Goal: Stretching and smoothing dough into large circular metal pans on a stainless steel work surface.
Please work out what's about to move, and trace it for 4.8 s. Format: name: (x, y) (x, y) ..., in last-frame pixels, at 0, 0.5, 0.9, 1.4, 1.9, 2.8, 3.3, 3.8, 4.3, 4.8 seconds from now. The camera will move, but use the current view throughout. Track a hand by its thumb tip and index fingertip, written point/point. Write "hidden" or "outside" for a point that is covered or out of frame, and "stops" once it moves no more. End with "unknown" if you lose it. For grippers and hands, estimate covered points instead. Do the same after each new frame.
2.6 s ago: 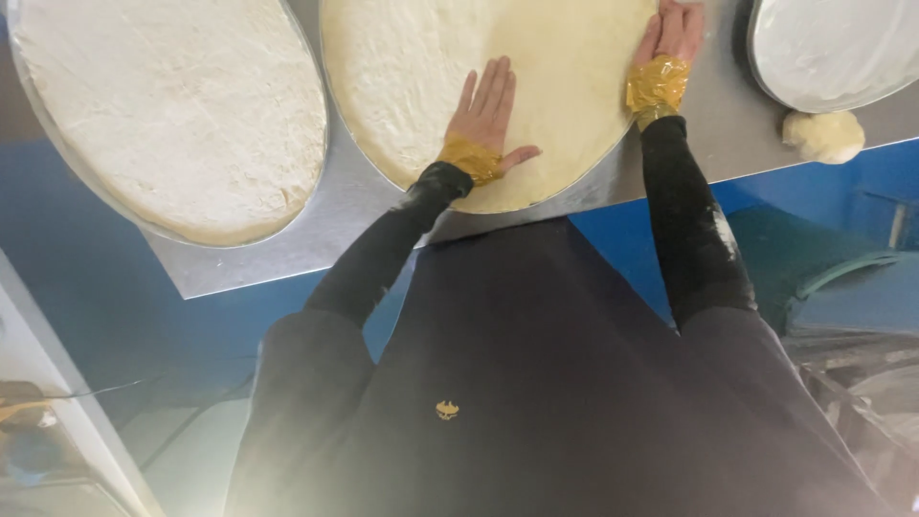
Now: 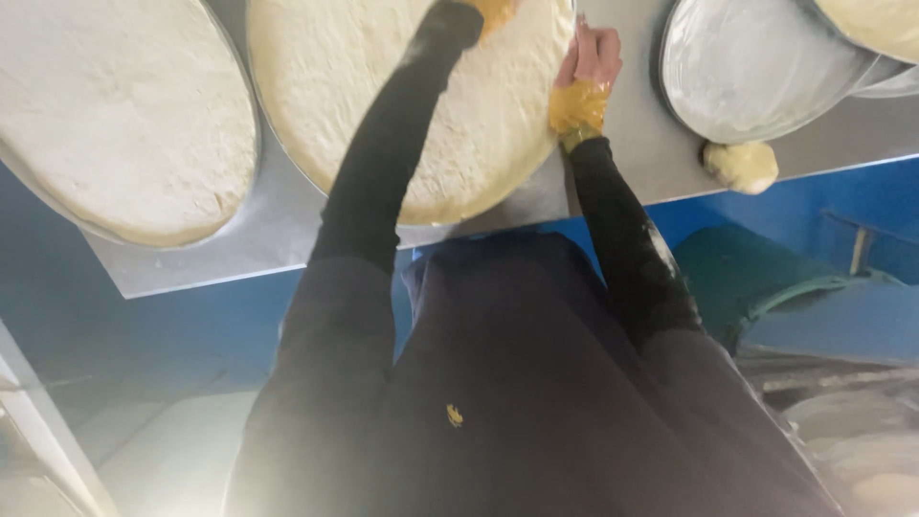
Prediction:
large round metal pan lined with yellowish dough: (411, 72) (410, 69) (416, 97) (411, 120) (372, 145) (327, 166) (331, 172) (342, 180) (354, 184) (355, 187)
right hand: (580, 44)/(577, 23) (573, 12)/outside unknown

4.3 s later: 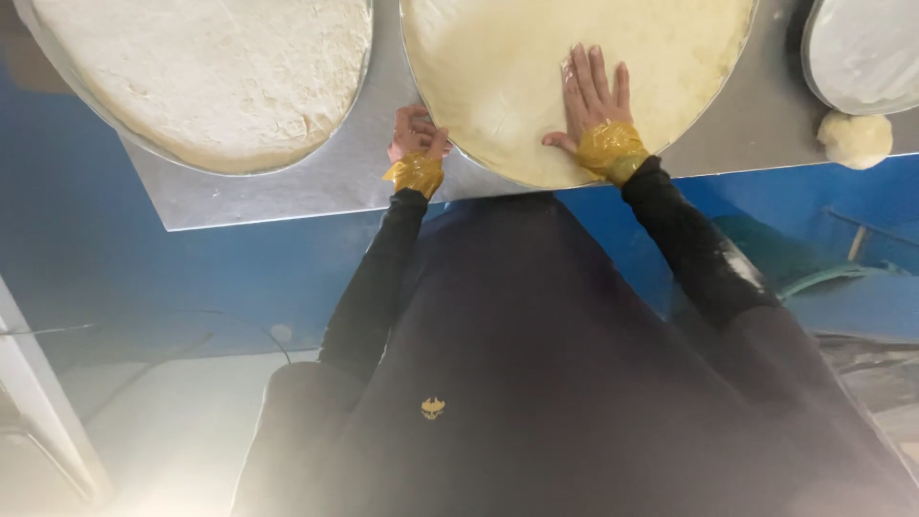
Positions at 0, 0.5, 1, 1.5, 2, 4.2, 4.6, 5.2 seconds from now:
large round metal pan lined with yellowish dough: (574, 43) (605, 35) (635, 22) (640, 19) (646, 28) (643, 16) (639, 24) (627, 49)
left hand: (446, 134)/(427, 117) (497, 113)/(454, 74) (675, 24)/outside unknown
right hand: (537, 145)/(570, 66) (658, 99)/(714, 55) (763, 113)/(782, 91) (781, 94)/(800, 73) (786, 87)/(806, 63) (793, 89)/(808, 67) (794, 86)/(814, 64) (778, 84)/(796, 61)

